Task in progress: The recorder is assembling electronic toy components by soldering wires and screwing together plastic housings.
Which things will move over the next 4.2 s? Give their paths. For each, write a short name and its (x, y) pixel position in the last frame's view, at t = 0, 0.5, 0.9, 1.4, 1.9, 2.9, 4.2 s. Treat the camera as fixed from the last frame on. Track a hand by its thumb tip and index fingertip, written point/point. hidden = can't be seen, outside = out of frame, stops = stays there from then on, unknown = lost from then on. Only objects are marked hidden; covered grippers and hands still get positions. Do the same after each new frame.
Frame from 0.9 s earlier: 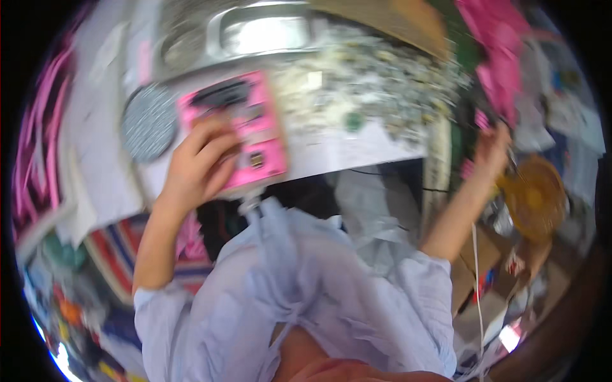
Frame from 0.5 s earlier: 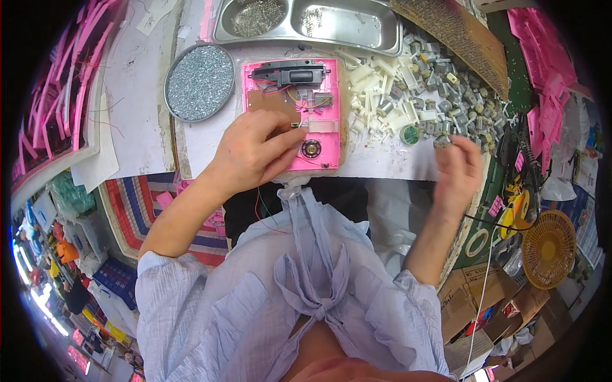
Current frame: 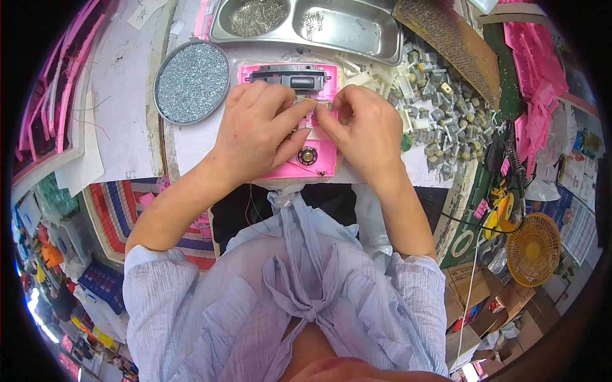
right hand: (323, 111)/(340, 111) (333, 107)/(344, 111) (331, 107)/(343, 108) (339, 106)/(350, 108) (344, 100)/(352, 103) (325, 102)/(336, 105) (533, 62)/(532, 63)

